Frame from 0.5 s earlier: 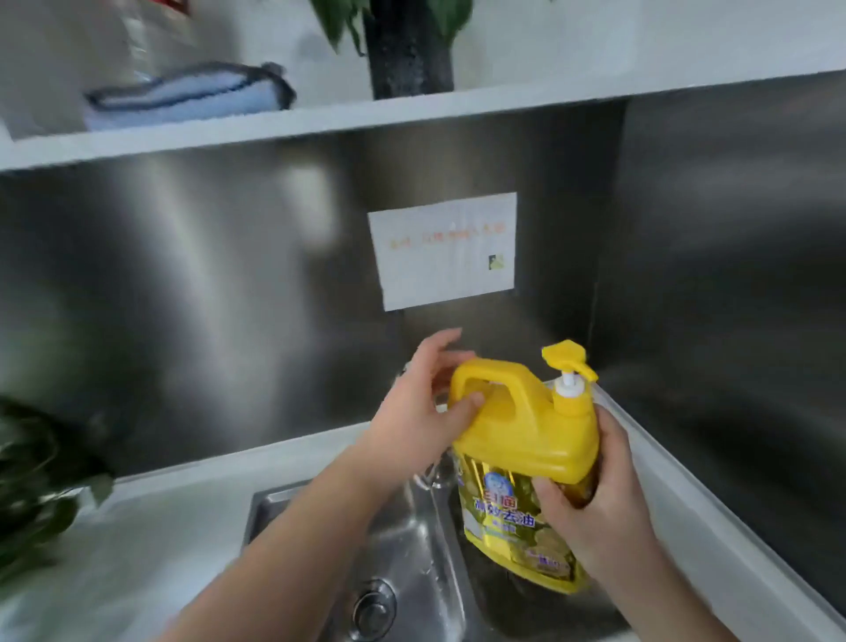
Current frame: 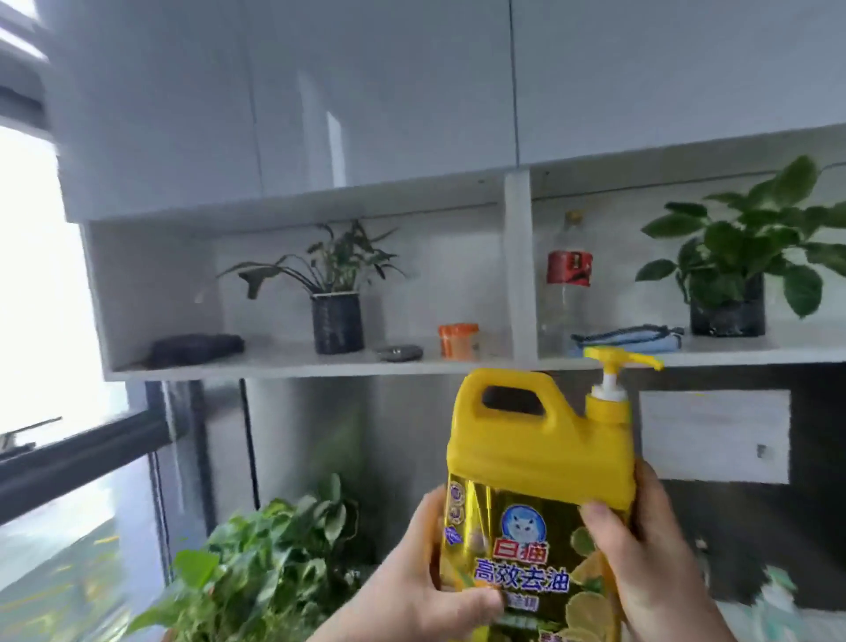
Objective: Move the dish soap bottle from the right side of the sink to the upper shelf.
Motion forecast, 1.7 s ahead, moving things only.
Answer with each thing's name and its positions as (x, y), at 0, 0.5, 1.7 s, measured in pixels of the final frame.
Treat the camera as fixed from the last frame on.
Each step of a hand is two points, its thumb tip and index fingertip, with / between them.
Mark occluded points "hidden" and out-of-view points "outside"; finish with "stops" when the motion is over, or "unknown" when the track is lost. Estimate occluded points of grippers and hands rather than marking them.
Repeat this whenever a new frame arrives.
yellow dish soap bottle: (535, 529) (315, 362) (306, 301)
left hand: (504, 601)/(476, 487) (302, 384)/(273, 364) (292, 315)/(292, 305)
right hand: (595, 525)/(587, 444) (323, 393)/(362, 332) (306, 320)/(343, 292)

